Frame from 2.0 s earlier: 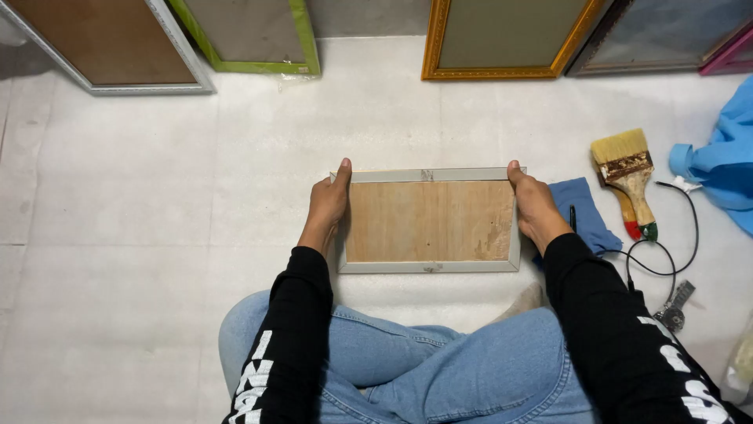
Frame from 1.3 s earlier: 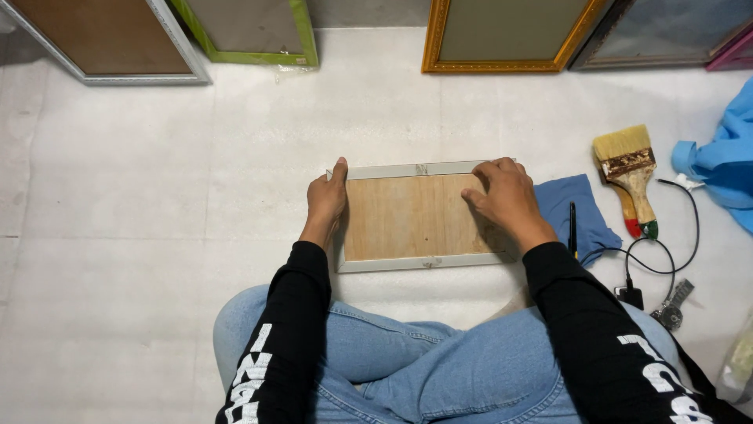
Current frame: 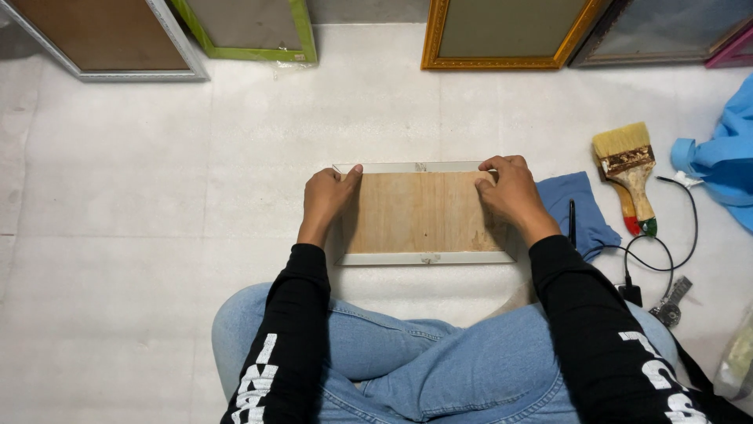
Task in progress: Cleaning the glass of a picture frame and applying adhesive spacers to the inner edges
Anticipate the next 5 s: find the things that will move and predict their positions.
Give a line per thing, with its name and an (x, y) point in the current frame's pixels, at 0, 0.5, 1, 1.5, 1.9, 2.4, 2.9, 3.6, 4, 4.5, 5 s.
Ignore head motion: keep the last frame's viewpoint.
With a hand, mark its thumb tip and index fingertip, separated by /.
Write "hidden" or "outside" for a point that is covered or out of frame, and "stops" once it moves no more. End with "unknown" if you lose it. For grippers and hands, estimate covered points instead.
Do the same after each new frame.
silver picture frame with glass: (427, 213) (425, 200) (420, 185) stops
plywood backing board: (426, 212) (426, 199) (419, 215) (415, 255) (421, 255) (413, 212) (291, 119) (240, 148) (272, 126) (340, 119) (342, 122)
black and yellow craft knife: (573, 226) (573, 226) (573, 226) (573, 226) (573, 226) (573, 226) (573, 226) (573, 226) (573, 226) (582, 237) (624, 210)
left hand: (361, 170)/(344, 193) (357, 182)/(346, 192) (316, 144)/(335, 194) (353, 226)/(330, 248) (357, 230)/(332, 240) (340, 176)/(337, 193) (198, 160)/(206, 167) (158, 179)/(158, 191) (197, 178)/(215, 179) (259, 151)/(287, 140) (240, 157)/(274, 147)
right hand: (482, 186)/(482, 173) (501, 182)/(510, 170) (505, 150)/(503, 188) (490, 221)/(510, 232) (484, 223)/(508, 225) (492, 175)/(506, 189) (492, 161)/(501, 167) (491, 183)/(503, 185) (587, 175)/(580, 173) (566, 243)/(597, 235) (610, 220)/(653, 204)

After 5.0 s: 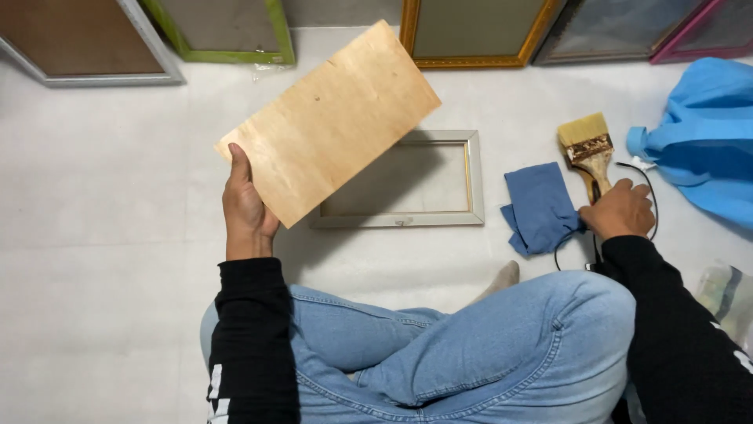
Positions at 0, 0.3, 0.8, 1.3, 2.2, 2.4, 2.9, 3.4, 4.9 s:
plywood backing board: (328, 122) (252, 130) (265, 142) stops
folded blue cloth: (540, 208) (539, 214) (554, 213) (564, 234) stops
black and yellow craft knife: (597, 198) hidden hidden hidden (615, 222) stops
glass cleaner spray bottle: hidden hidden hidden hidden (652, 410) (648, 406) (689, 301) (504, 167) (456, 223)
left hand: (229, 151)/(261, 144) (191, 174)/(216, 164) (320, 176)/(296, 168) (340, 193)/(315, 189) (346, 194)/(326, 186) (341, 200)/(322, 187) (333, 196)/(319, 187) (329, 171)/(297, 155) (335, 192)/(322, 188)
right hand: (585, 212)/(622, 195) (541, 221)/(578, 189) (571, 209)/(580, 193) (531, 195)/(542, 172) outside/(641, 392) outside/(627, 373) (723, 294)/(719, 268) (489, 130)/(489, 127) (424, 199)/(425, 208)

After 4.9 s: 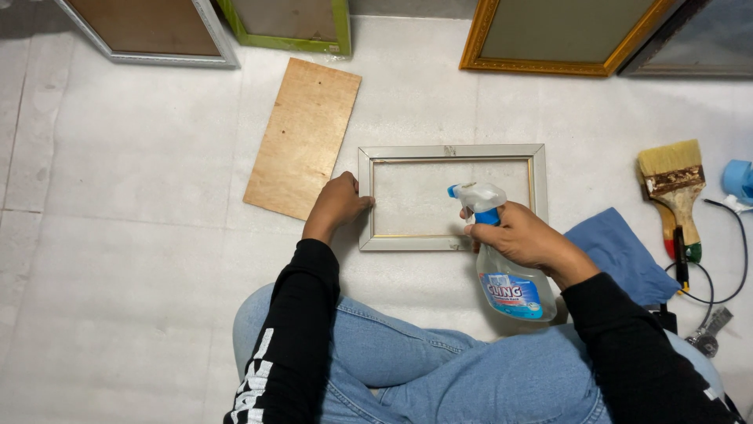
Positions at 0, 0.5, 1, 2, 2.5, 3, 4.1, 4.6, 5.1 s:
glass cleaner spray bottle: (504, 261) (571, 260) (656, 185) (650, 130) stops
crumpled white tissue: (737, 205) (737, 205) (737, 205) (737, 205) (737, 205) (744, 172) (433, 178) (466, 186) (463, 209)
left hand: (369, 203)/(356, 197) (369, 204)/(356, 198) (371, 202)/(356, 200) (368, 200)/(352, 192) (354, 173)/(329, 165) (363, 157)/(345, 146) (422, 172)/(421, 175) (397, 178)/(389, 158) (369, 196)/(351, 186)
right hand: (470, 230)/(470, 239) (536, 231)/(542, 220) (644, 160)/(655, 134) (706, 151)/(713, 135) (727, 206)/(724, 204) (739, 179)/(742, 181) (449, 189)/(450, 170) (466, 191)/(469, 182) (467, 215)/(469, 213)

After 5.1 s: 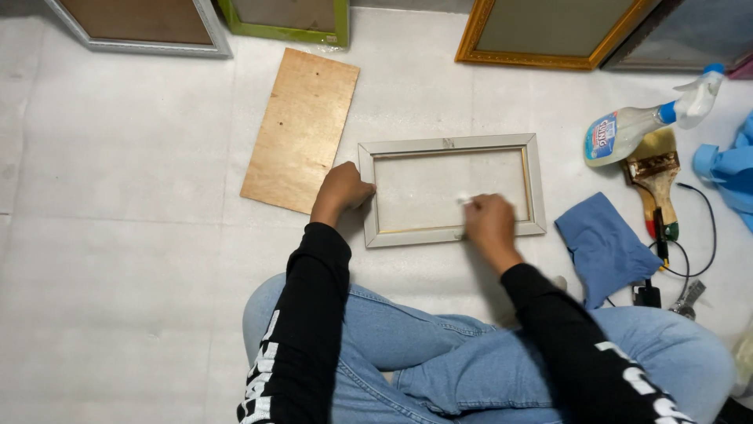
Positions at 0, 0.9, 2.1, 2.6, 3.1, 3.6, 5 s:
crumpled white tissue: (465, 201) (464, 188) (428, 163) (379, 174) (499, 154) (537, 164) hidden
left hand: (374, 189)/(354, 180) (366, 172)/(350, 168) (367, 170)/(353, 164) (369, 162)/(354, 167) (369, 167)/(354, 166) (372, 170)/(356, 165) (369, 167)/(364, 154)
right hand: (470, 208)/(470, 206) (474, 189)/(475, 185) (427, 169)/(425, 173) (377, 185)/(376, 181) (500, 158)/(500, 168) (545, 167)/(541, 160) (524, 161)/(521, 148)

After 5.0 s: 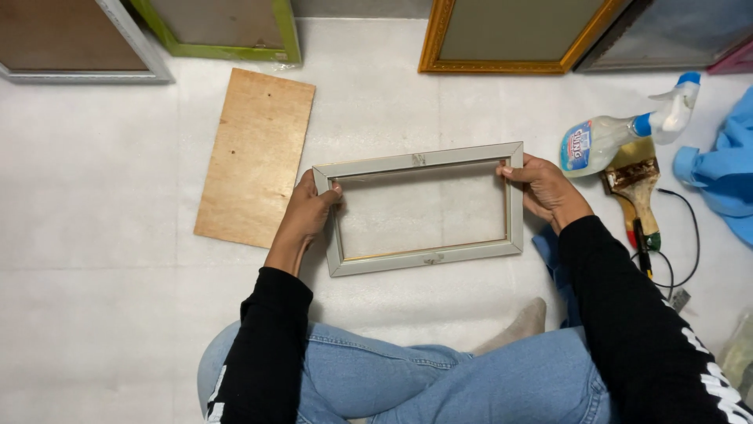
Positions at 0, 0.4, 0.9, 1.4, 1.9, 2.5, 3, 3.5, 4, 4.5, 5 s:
silver picture frame with glass: (421, 210) (421, 208) (416, 211) (415, 209) (419, 207) (418, 208) (423, 207) (463, 233) (464, 248) (460, 245) (453, 239)
left hand: (340, 192)/(334, 177) (338, 190)/(332, 177) (334, 186)/(325, 176) (336, 184)/(326, 172) (332, 187)/(322, 168) (338, 193)/(323, 177) (331, 200)/(329, 185) (412, 240)/(405, 234) (452, 190)/(455, 180) (468, 182)/(455, 188) (449, 181)/(441, 171)
right hand: (506, 172)/(502, 158) (501, 170)/(501, 157) (498, 175)/(496, 160) (500, 163)/(497, 156) (497, 161)/(501, 155) (526, 167)/(524, 151) (518, 145)/(513, 142) (501, 134)/(493, 123) (489, 168)/(480, 161) (484, 167)/(475, 159) (476, 162)/(473, 150)

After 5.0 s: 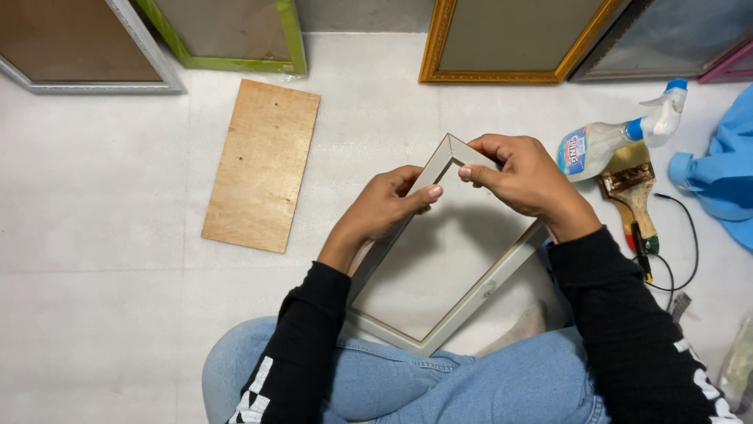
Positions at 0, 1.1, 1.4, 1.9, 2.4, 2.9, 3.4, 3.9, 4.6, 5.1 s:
silver picture frame with glass: (445, 249) (414, 208) (411, 211) (416, 210) (409, 201) (398, 196) (399, 190) (396, 197) (414, 191) (408, 179)
left hand: (440, 192)/(433, 183) (309, 182)/(330, 200) (308, 185)/(329, 201) (307, 183)/(327, 198) (295, 177)/(318, 192) (286, 176)/(310, 189) (282, 176)/(306, 190) (289, 175)/(312, 189) (306, 169)/(330, 193) (313, 173)/(334, 203)
right hand: (467, 174)/(464, 163) (487, 171)/(509, 158) (482, 177)/(501, 169) (495, 164)/(492, 170) (502, 160)/(489, 164) (485, 195)/(474, 196) (504, 211)/(485, 190) (482, 196)/(481, 191) (509, 163)/(494, 185) (497, 167)/(497, 169)

